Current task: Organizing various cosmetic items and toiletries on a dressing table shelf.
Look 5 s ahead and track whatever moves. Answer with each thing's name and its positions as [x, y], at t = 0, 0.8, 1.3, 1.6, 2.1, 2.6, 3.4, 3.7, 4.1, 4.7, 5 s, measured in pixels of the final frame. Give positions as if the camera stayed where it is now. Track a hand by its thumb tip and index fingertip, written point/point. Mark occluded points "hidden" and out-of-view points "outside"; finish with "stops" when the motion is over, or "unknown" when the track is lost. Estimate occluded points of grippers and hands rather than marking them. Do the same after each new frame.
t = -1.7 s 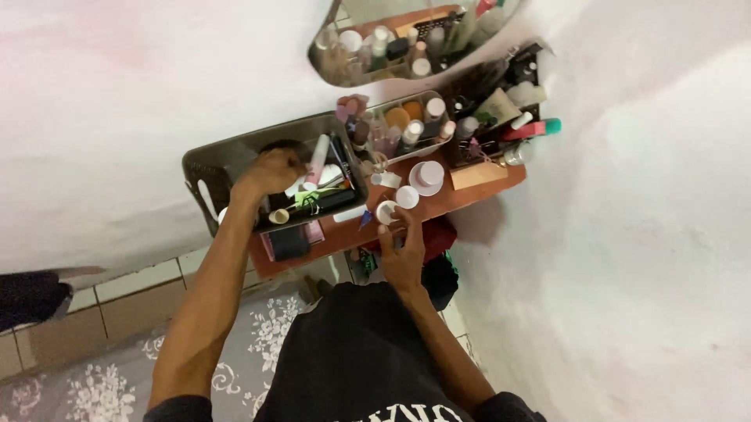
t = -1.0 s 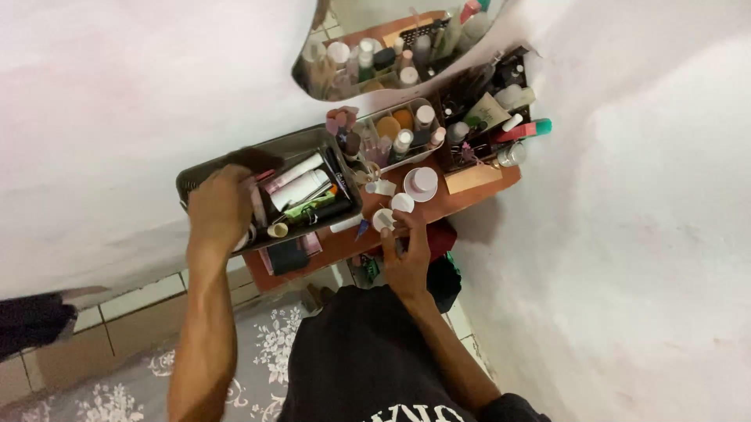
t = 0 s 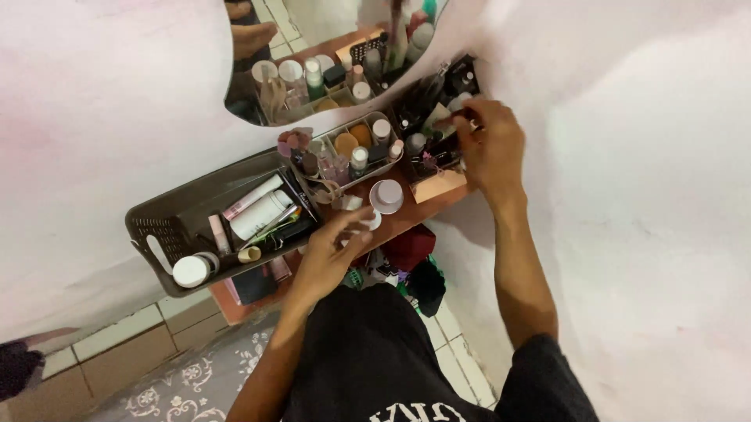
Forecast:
short pink lip gloss tube: [219, 234] [219, 234] [219, 234] [219, 234] [207, 236] [193, 238] [445, 179] [462, 151] [440, 154] [427, 171] [427, 171]
long pink and white tube: [253, 197] [253, 197] [253, 197] [253, 197] [253, 197] [253, 197] [253, 197] [253, 197] [253, 197] [253, 197] [271, 191]
left hand: [367, 239]/[369, 213] [352, 275]/[353, 251] [279, 260]/[276, 240] [148, 253]/[137, 237] [132, 282]/[124, 261] [130, 276]/[126, 255] [296, 281]/[302, 256] [307, 288]/[313, 265] [300, 283]/[303, 260] [231, 211]/[238, 192] [264, 203]/[262, 196]
right hand: [453, 121]/[459, 106] [446, 128]/[441, 123] [402, 168]/[396, 152] [245, 226]/[224, 221] [216, 232]/[206, 227] [206, 232]/[194, 223] [459, 176]/[471, 159] [464, 151]/[478, 135] [453, 153]/[457, 146] [308, 213]/[304, 203] [261, 243]/[257, 233]

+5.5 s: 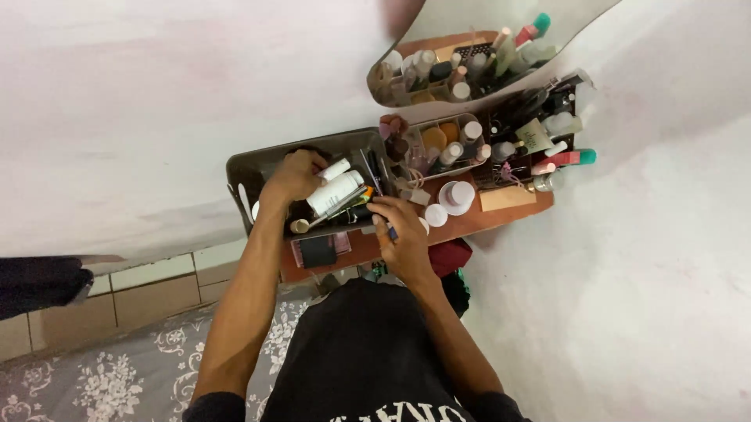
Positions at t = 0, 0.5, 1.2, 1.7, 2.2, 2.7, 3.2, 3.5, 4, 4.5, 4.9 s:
long pink and white tube: [331, 172] [380, 201] [471, 172] [459, 189] [409, 178] [413, 184] stops
white plastic bottle: [334, 192] [334, 192] [334, 192] [334, 192] [334, 192] [347, 187] [345, 223] [422, 268] [444, 237] [399, 237] [395, 238]
jar with white lid: [257, 211] [257, 211] [257, 211] [257, 211] [257, 211] [257, 211] [257, 211] [257, 211] [283, 215] [297, 207] [298, 200]
left hand: [324, 184]/[324, 166] [374, 222]/[374, 172] [421, 232]/[436, 198] [391, 176]/[408, 173] [382, 170]/[390, 143] [346, 206]/[341, 187] [365, 257]/[357, 214] [401, 286]/[399, 229] [290, 228]/[288, 200] [303, 224]/[295, 212] [297, 223]/[292, 207]
right hand: [377, 216]/[374, 205] [412, 208]/[425, 177] [485, 178]/[505, 162] [460, 193]/[477, 178] [413, 176]/[418, 161] [421, 196]/[437, 176] [377, 259]/[402, 227] [420, 271]/[447, 240] [423, 235]/[452, 212] [388, 238]/[414, 210] [386, 239]/[412, 209]

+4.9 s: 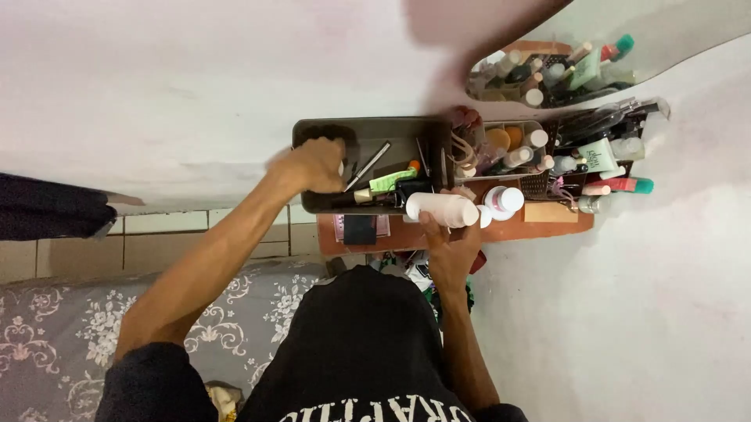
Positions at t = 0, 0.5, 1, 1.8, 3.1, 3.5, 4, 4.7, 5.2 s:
white plastic bottle: [442, 210] [440, 205] [352, 176] [313, 172] stops
jar with white lid: [336, 166] hidden hidden [318, 138] [313, 142] stops
silver cosmetic pen: [367, 166] [367, 166] [367, 166] [359, 169] [284, 178] [275, 186] [264, 192] [270, 188] [322, 198]
short black eyeliner pencil: [346, 165] [346, 165] [346, 165] [346, 165] [346, 165] [346, 165] [338, 154] [332, 171] [325, 188]
left hand: [332, 188]/[328, 172] [322, 174]/[333, 165] [321, 162]/[350, 141] [315, 165]/[329, 134] [293, 189]/[305, 182] [283, 195]/[294, 187] [274, 201]/[284, 194] [281, 198]/[295, 189] [327, 192]/[338, 183]
right hand: [424, 215]/[453, 192] [418, 210]/[449, 185] [341, 192]/[352, 157] [381, 158]/[368, 152] [374, 186]/[369, 162] [359, 168]/[352, 155] [359, 166]/[338, 163] [363, 159]/[365, 152] [345, 211]/[339, 182]

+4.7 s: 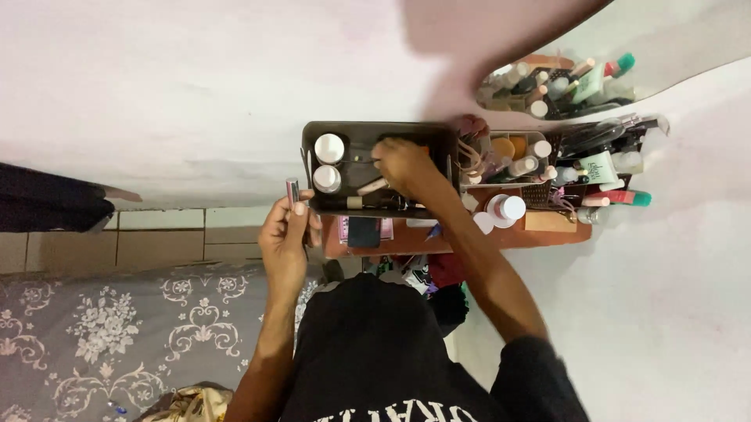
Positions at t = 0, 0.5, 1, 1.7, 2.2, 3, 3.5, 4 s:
silver cosmetic pen: [293, 195] [340, 205] [340, 229] [353, 231] [365, 232] [358, 226] [370, 223] [398, 224]
short black eyeliner pencil: [352, 176] [352, 195] [337, 198] [370, 202] [386, 203] [376, 196] [393, 192] hidden
long thin makeup pencil: [438, 168] [438, 168] [425, 154] [416, 144] [556, 195] [629, 189] hidden hidden
left hand: [302, 204]/[315, 195] [345, 199]/[356, 190] [336, 211]/[344, 204] [348, 211]/[356, 207] [358, 215]/[364, 209] [354, 210]/[358, 204] [366, 207]/[370, 202] [402, 215]/[406, 208]
right hand: [378, 166]/[380, 159] [364, 219]/[361, 190] [414, 172]/[419, 169] [409, 160]/[410, 158] [573, 228]/[570, 217] [607, 189]/[613, 184] [624, 190]/[642, 182] [616, 188]/[621, 177]

